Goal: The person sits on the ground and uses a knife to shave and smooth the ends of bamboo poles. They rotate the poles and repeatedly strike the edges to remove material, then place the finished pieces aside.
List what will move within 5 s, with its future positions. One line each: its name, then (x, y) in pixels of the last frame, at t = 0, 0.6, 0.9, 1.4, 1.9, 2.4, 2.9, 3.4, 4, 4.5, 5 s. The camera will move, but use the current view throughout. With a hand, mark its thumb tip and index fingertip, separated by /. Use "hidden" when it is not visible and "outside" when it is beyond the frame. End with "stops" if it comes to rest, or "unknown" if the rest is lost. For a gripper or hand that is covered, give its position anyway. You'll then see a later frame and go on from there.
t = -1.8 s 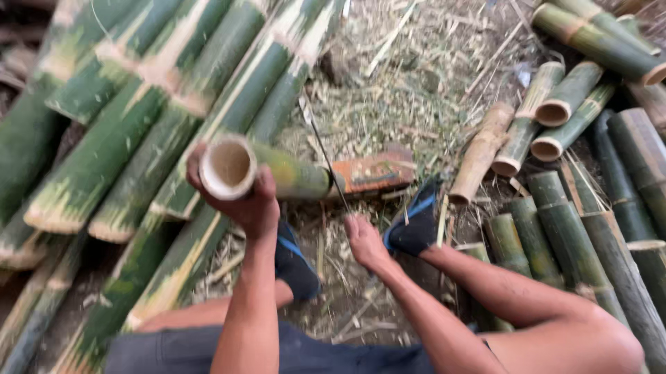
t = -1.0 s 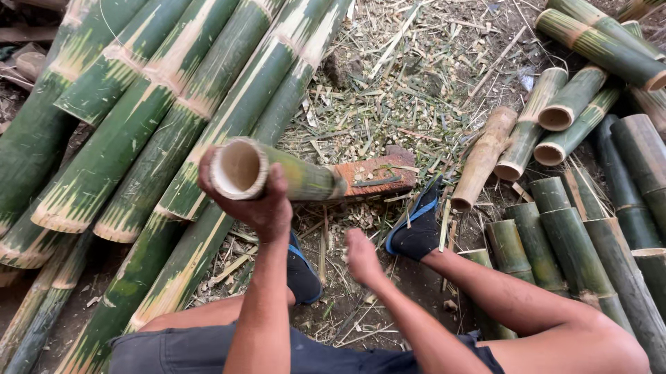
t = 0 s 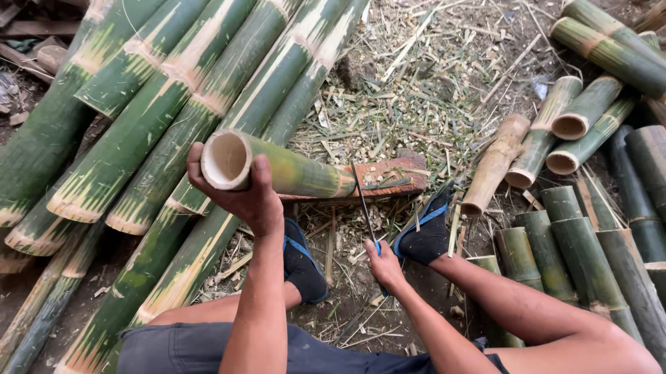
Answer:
green bamboo tube: (283, 173) (282, 169) (273, 173) (282, 170) (292, 168) (294, 166) (225, 121) (209, 132) (234, 150) (239, 144) (232, 154)
machete with blue handle: (364, 206) (345, 182) (332, 166) (337, 167) (371, 199) (372, 192) (319, 165) (298, 182) (352, 180) (349, 162) (346, 163)
left hand: (257, 161)/(191, 148) (268, 166)/(205, 150) (260, 178)/(207, 145) (269, 186)/(229, 137) (250, 179)/(232, 133) (255, 187)/(235, 140) (273, 148)/(225, 137) (251, 155)/(211, 141) (273, 172)/(240, 152) (295, 167)/(249, 157) (287, 170)/(250, 160)
right hand: (369, 240)/(372, 252) (356, 220)/(358, 231) (353, 219)/(356, 228) (359, 219)/(363, 229) (380, 221)/(383, 233) (381, 220)/(382, 236) (351, 202)/(354, 183) (333, 213)/(321, 175) (373, 225)/(377, 204) (360, 217)/(368, 210) (360, 214)/(369, 210)

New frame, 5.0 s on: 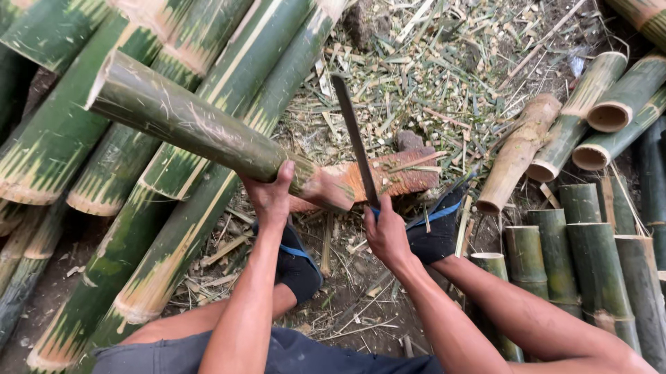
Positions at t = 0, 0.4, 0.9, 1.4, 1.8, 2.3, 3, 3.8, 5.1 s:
green bamboo tube: (224, 138) (226, 136) (228, 133) (232, 132) (223, 142) (215, 142) (219, 150) (219, 148) (215, 155)
machete with blue handle: (357, 149) (357, 166) (352, 168) (345, 170) (359, 152) (349, 150) (355, 138) (348, 173) (352, 155)
left hand: (291, 161)/(246, 143) (293, 164)/(246, 142) (295, 168)/(261, 147) (302, 173)/(268, 148) (309, 180)/(278, 158) (303, 177)/(267, 156) (302, 180)/(286, 166) (302, 185)/(265, 162) (303, 183)/(276, 167)
right hand: (367, 209)/(377, 205) (365, 205)/(375, 200) (363, 208)/(372, 203) (362, 215)/(371, 210) (368, 207)/(376, 199) (364, 200)/(370, 193) (365, 200)/(372, 193) (362, 216)/(368, 211) (363, 197)/(370, 191)

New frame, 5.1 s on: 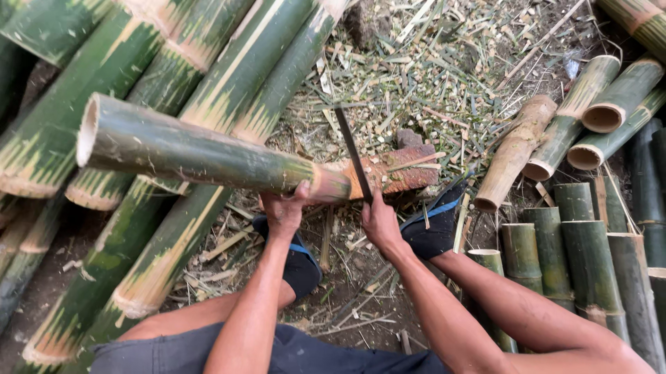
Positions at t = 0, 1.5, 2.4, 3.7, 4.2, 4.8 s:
machete with blue handle: (355, 158) (364, 138) (352, 149) (365, 145) (358, 146) (363, 132)
left hand: (306, 185)/(279, 168) (305, 181)/(268, 164) (314, 186)/(290, 164) (309, 179)/(263, 159) (310, 180)/(263, 160) (304, 181)/(277, 165)
right hand: (365, 199)/(372, 194) (371, 200)/(380, 195) (370, 200)/(377, 199) (374, 206)/(382, 204) (369, 200)/(375, 197) (372, 197)/(380, 196)

